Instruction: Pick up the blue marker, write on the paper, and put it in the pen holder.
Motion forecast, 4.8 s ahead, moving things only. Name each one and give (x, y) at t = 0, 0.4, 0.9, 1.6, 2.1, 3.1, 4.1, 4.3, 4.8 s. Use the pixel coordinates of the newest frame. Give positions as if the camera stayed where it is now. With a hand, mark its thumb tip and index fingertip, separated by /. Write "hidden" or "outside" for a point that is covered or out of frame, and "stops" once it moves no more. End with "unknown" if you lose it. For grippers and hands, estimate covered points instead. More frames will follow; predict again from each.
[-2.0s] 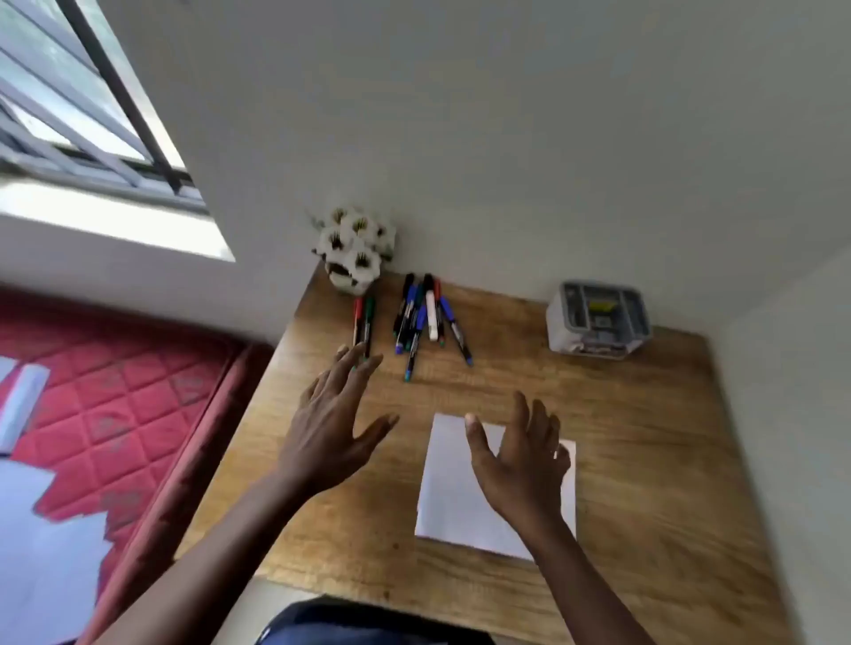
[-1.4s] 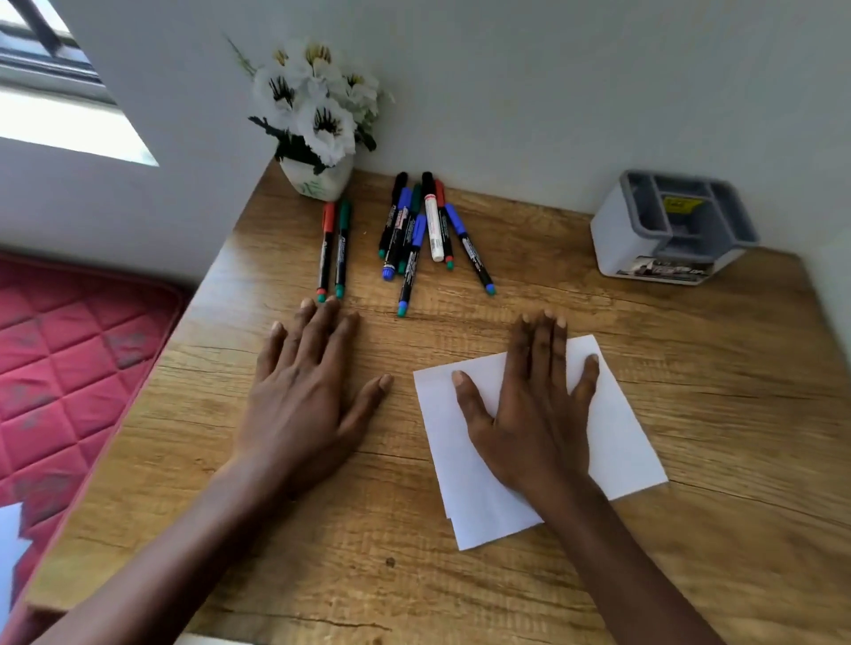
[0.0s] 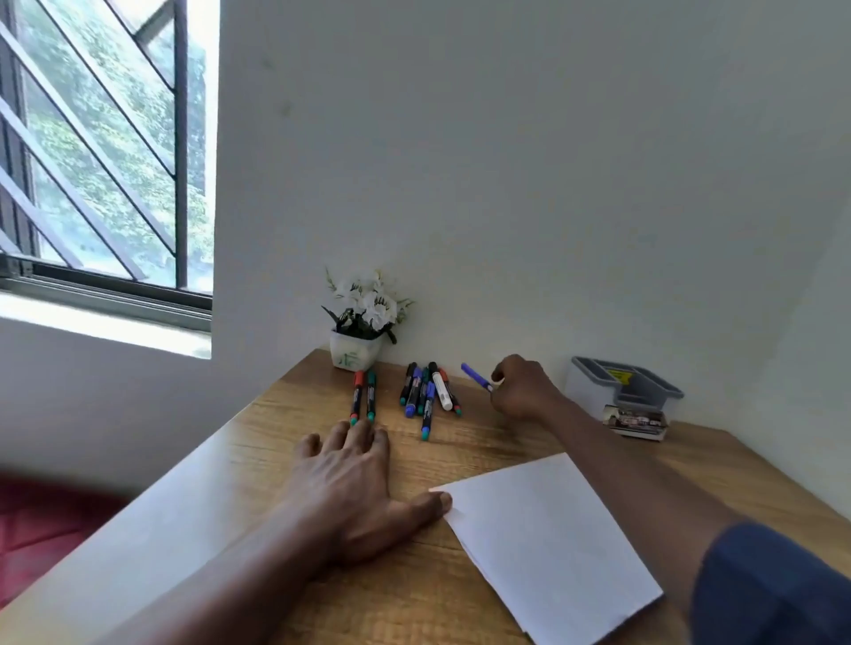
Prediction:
blue marker with black barrel: (491, 387) (504, 442) (488, 458) (499, 486) (504, 456) (514, 485) (503, 466) (506, 463) (514, 461)
blue marker cap: (473, 375) (471, 429) (456, 450) (418, 456) (414, 466) stops
left hand: (448, 491)/(385, 417) (450, 459)/(426, 382) (454, 454)/(476, 438) (426, 452)/(404, 439) (431, 479)/(399, 432) (432, 483)/(398, 433) (430, 482)/(400, 440) stops
right hand: (496, 394)/(495, 380) (487, 440)/(474, 449) (475, 462)/(460, 444) (476, 483)/(459, 454) (496, 451)/(468, 410) (452, 506)/(447, 498) (449, 491)/(462, 505) (449, 488)/(462, 500) (455, 481)/(467, 495)

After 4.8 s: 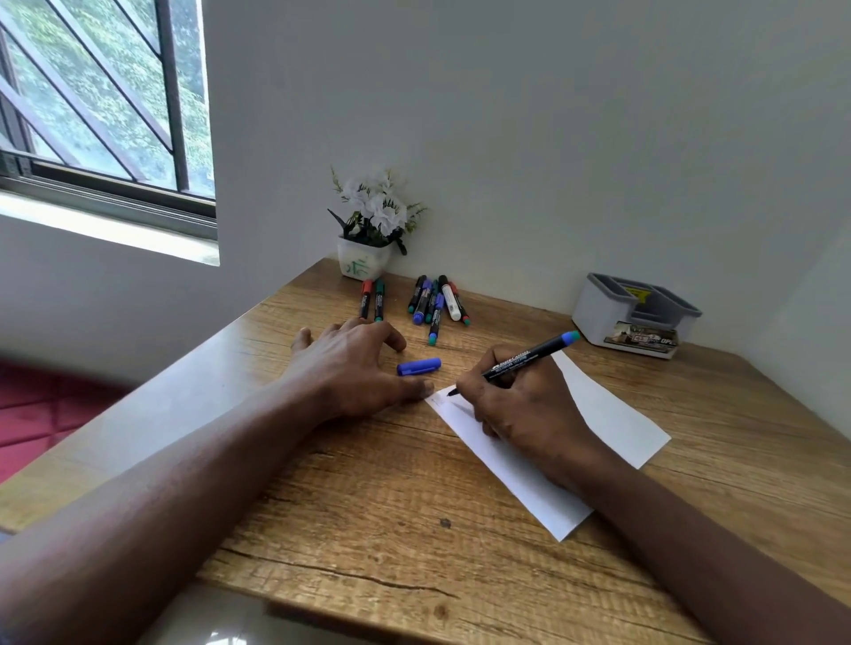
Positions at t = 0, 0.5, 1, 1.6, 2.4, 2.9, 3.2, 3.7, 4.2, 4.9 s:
blue marker with black barrel: (519, 362) (516, 362) (522, 361) (526, 362) (547, 356) (538, 354) (539, 356) (524, 360) (519, 348) (628, 287)
blue marker cap: (419, 366) (419, 366) (419, 366) (419, 366) (419, 366) (434, 342) (439, 344) (456, 361) (466, 358) (645, 247)
left hand: (434, 378)/(405, 343) (435, 379)/(405, 340) (435, 379)/(405, 340) (436, 379)/(405, 339) (431, 367)/(418, 332) (428, 346)/(437, 335) (434, 349)/(445, 337) (450, 360)/(462, 354) (467, 359)/(465, 358) (441, 368)/(420, 338)
right hand: (458, 378)/(470, 391) (457, 382)/(467, 393) (462, 380)/(471, 391) (465, 377)/(472, 387) (487, 364)/(478, 357) (503, 342)/(484, 341) (502, 343)/(486, 342) (481, 352)/(482, 359) (481, 335)/(472, 345) (622, 273)/(663, 237)

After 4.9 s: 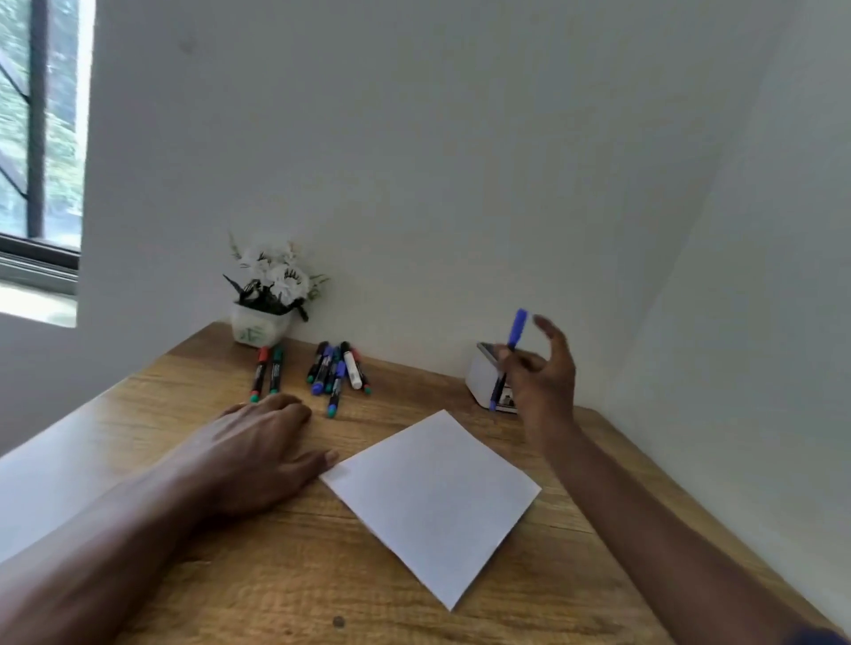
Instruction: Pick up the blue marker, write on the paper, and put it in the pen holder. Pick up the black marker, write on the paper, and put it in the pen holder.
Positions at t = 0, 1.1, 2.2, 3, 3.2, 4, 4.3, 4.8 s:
blue marker with black barrel: (507, 359) (485, 338) stops
blue marker cap: (517, 326) (486, 329) stops
black marker with white barrel: (351, 367) (351, 367) (353, 351) (394, 395) (399, 401) (451, 396) (427, 416) (417, 423)
black marker cap: hidden hidden (338, 346) (337, 402) (343, 415) (298, 406) (314, 422) (313, 430)
left hand: (338, 447)/(319, 410) (342, 448)/(323, 406) (338, 448)/(321, 405) (357, 421)/(354, 386) (370, 424)/(360, 406) (328, 421)/(316, 398) (345, 432)/(332, 416) (346, 436)/(310, 406)
right hand: (501, 347)/(530, 318) (498, 323)/(503, 297) (349, 350)/(368, 347) (404, 376)/(394, 393) (410, 377)/(388, 388) (459, 360)/(444, 391) (402, 387)/(404, 416) (392, 400)/(374, 424)

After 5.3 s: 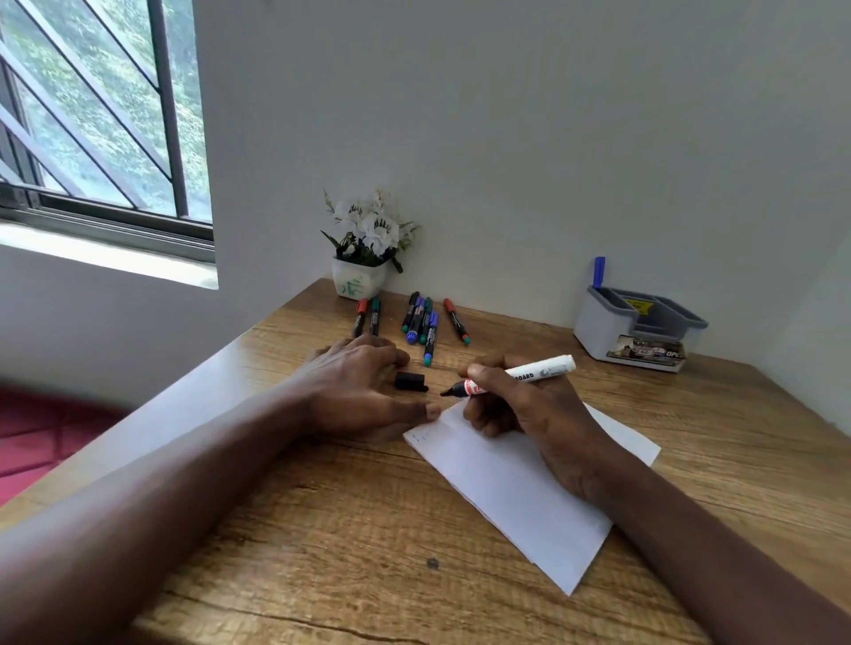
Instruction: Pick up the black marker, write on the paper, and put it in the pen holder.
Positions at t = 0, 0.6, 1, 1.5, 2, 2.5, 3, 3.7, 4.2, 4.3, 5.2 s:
black marker with white barrel: (512, 376) (516, 383) (517, 384) (523, 385) (527, 381) (525, 381) (528, 379) (541, 376) (534, 373) (535, 375) (523, 365)
black marker cap: (410, 382) (410, 382) (410, 382) (410, 382) (410, 382) (410, 382) (410, 382) (410, 382) (410, 382) (410, 382) (434, 355)
left hand: (444, 405)/(411, 355) (437, 409)/(413, 352) (435, 408)/(412, 353) (436, 409)/(414, 354) (435, 409)/(413, 355) (436, 409)/(413, 356) (436, 408)/(413, 356) (436, 410)/(416, 357) (437, 407)/(417, 357) (437, 407)/(417, 356) (441, 363)/(457, 347)
right hand: (470, 368)/(462, 380) (457, 405)/(473, 411) (455, 402)/(471, 411) (464, 401)/(488, 412) (467, 394)/(482, 404) (468, 396)/(486, 407) (472, 395)/(488, 405) (483, 379)/(493, 391) (477, 384)/(494, 393) (479, 382)/(493, 391) (498, 350)/(483, 354)

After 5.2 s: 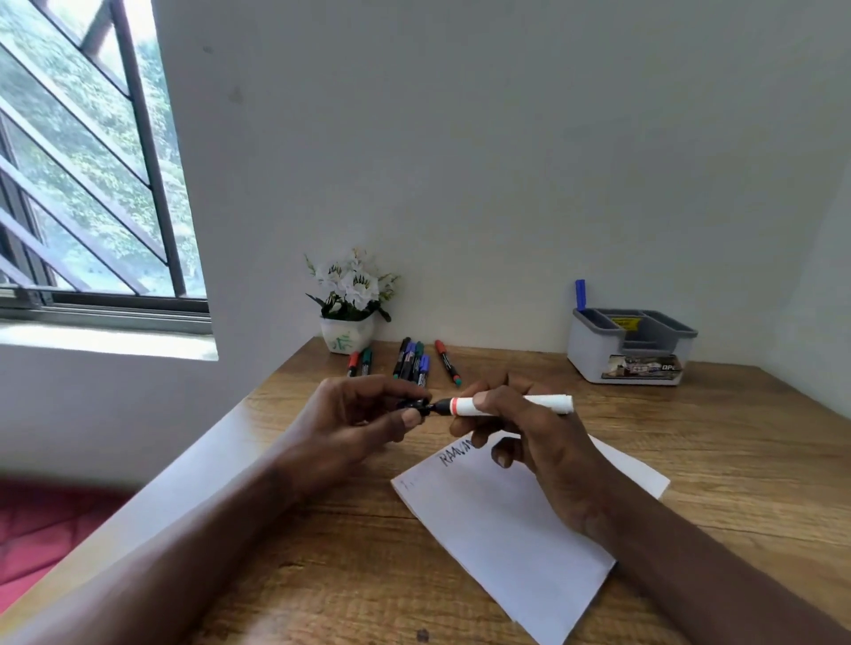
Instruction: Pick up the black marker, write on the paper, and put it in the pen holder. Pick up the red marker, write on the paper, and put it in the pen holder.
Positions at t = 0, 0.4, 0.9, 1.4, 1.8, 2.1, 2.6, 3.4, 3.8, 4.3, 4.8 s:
black marker with white barrel: (503, 406) (489, 401) (478, 406) (505, 383) (524, 379) (591, 324) (603, 276) (590, 314) stops
black marker cap: (412, 407) (425, 404) (415, 410) (445, 379) (513, 327) (615, 281) (612, 243) (589, 303) stops
red marker with black barrel: (448, 363) (448, 363) (448, 363) (448, 363) (448, 363) (448, 363) (448, 363) (448, 363) (447, 363) (473, 337) (470, 414)
red marker cap: (440, 347) (440, 347) (440, 347) (440, 347) (440, 347) (440, 347) (440, 347) (440, 347) (438, 347) (456, 327) (440, 410)
left hand: (419, 415)/(435, 396) (412, 407)/(423, 406) (405, 411)/(413, 416) (425, 396)/(420, 391) (432, 455)/(396, 399) (425, 458)/(399, 399) (427, 459)/(406, 398) (434, 459)/(406, 399) (433, 456)/(404, 399) (433, 454)/(402, 393) (439, 422)/(450, 394)
right hand: (475, 394)/(461, 400) (467, 388)/(457, 405) (449, 398)/(436, 411) (489, 368)/(465, 379) (529, 356)/(509, 346) (585, 313)/(635, 262) (605, 276)/(616, 228) (497, 324)/(492, 315) (437, 343)/(444, 335) (481, 355)/(476, 339) (463, 424)/(449, 401)

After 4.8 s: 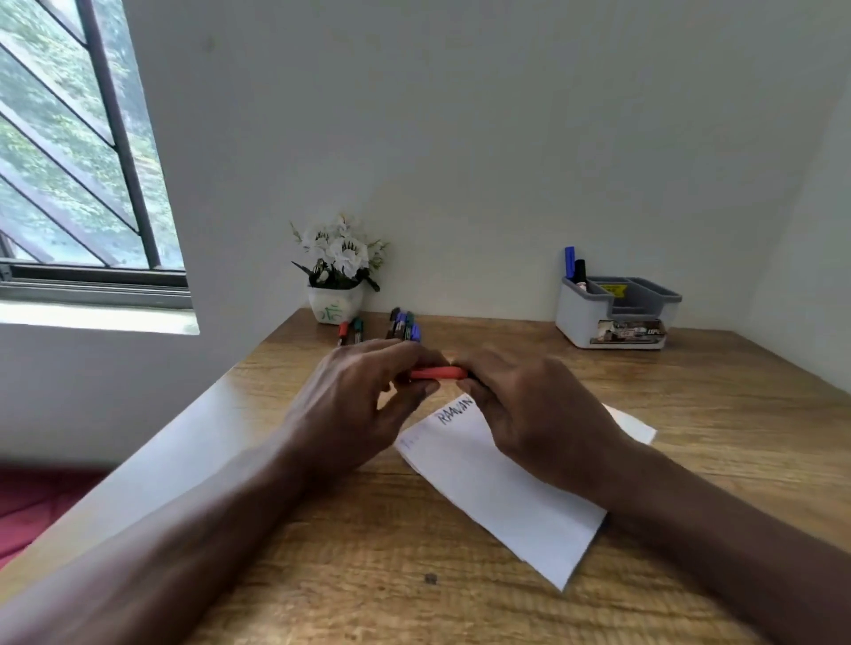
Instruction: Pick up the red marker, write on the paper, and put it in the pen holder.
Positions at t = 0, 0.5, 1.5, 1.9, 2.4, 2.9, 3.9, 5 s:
red marker with black barrel: (468, 374) (467, 381) (536, 378) (496, 408) (524, 381) (508, 366) (514, 368) (522, 365)
red marker cap: (437, 372) (439, 375) (415, 390) stops
white paper: (525, 467) (525, 467) (525, 467) (512, 477) (505, 479) stops
left hand: (438, 382)/(448, 354) (444, 375)/(452, 360) (420, 383)/(397, 363) (436, 415)/(396, 363) (435, 419)/(406, 369) stops
right hand: (462, 384)/(446, 363) (469, 384)/(445, 356) (489, 366)/(508, 367) (457, 412)/(461, 395) (467, 394)/(460, 392) (459, 395)/(477, 410) (461, 392)/(479, 408) (470, 386)/(478, 399)

